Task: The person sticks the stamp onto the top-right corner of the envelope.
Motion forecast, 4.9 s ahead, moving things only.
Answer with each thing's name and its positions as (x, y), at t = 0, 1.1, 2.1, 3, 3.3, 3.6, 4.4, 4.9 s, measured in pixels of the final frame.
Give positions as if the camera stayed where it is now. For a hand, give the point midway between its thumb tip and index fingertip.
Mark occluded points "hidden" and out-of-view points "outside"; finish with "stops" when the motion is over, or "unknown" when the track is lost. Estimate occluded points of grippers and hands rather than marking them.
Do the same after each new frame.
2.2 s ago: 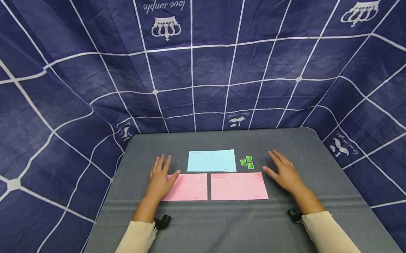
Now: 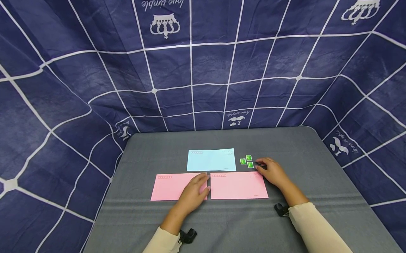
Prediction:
left hand: (207, 184) (219, 189) (221, 190) (224, 192) stops
right hand: (255, 165) (253, 166) (253, 166) (255, 164) (256, 164) (257, 166) (256, 171) (256, 175)

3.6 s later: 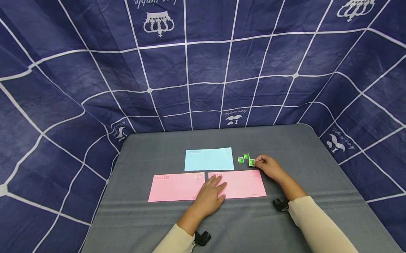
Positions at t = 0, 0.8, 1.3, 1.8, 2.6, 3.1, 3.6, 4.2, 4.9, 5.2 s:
green postage stamp: (252, 162) (251, 168) (251, 171) (251, 173) stops
right hand: (254, 164) (254, 170) (254, 174) (253, 176) (254, 177) (253, 176) (251, 176) (251, 177) (254, 174) (254, 171)

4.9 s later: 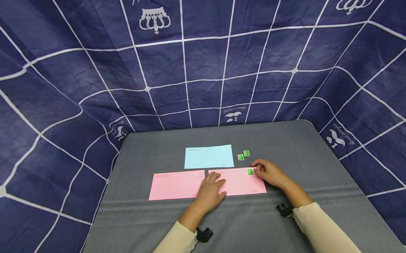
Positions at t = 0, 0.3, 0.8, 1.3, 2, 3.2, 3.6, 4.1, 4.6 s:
left hand: (224, 189) (223, 185) (217, 180) (208, 178) (198, 178) (184, 183) (182, 184) stops
right hand: (253, 171) (254, 168) (253, 167) (251, 166) (250, 164) (246, 161) (244, 160) stops

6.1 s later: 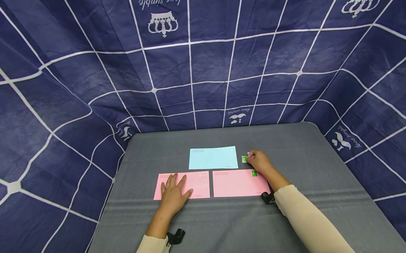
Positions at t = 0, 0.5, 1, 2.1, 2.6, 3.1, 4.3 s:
green postage stamp: (245, 160) (243, 159) (240, 159) (231, 162) (226, 164) (219, 166) (208, 169)
right hand: (248, 160) (247, 160) (243, 160) (231, 161) (226, 162) (221, 166) (210, 170)

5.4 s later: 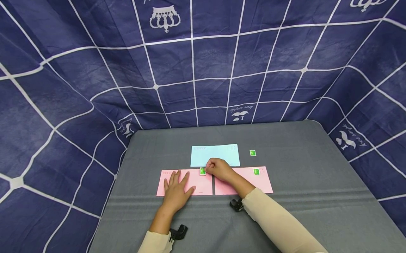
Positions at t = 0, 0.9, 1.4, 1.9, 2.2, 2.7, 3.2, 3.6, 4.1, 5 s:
right hand: (204, 171) (203, 172) (203, 173) (204, 169) (203, 170) (204, 171) (208, 168) (212, 165) (219, 163) (233, 159)

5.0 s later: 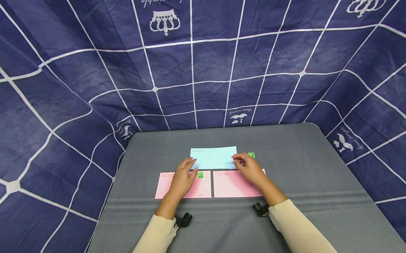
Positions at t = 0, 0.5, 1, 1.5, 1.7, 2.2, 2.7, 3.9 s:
right hand: (232, 161) (241, 160) (248, 158) (254, 157) stops

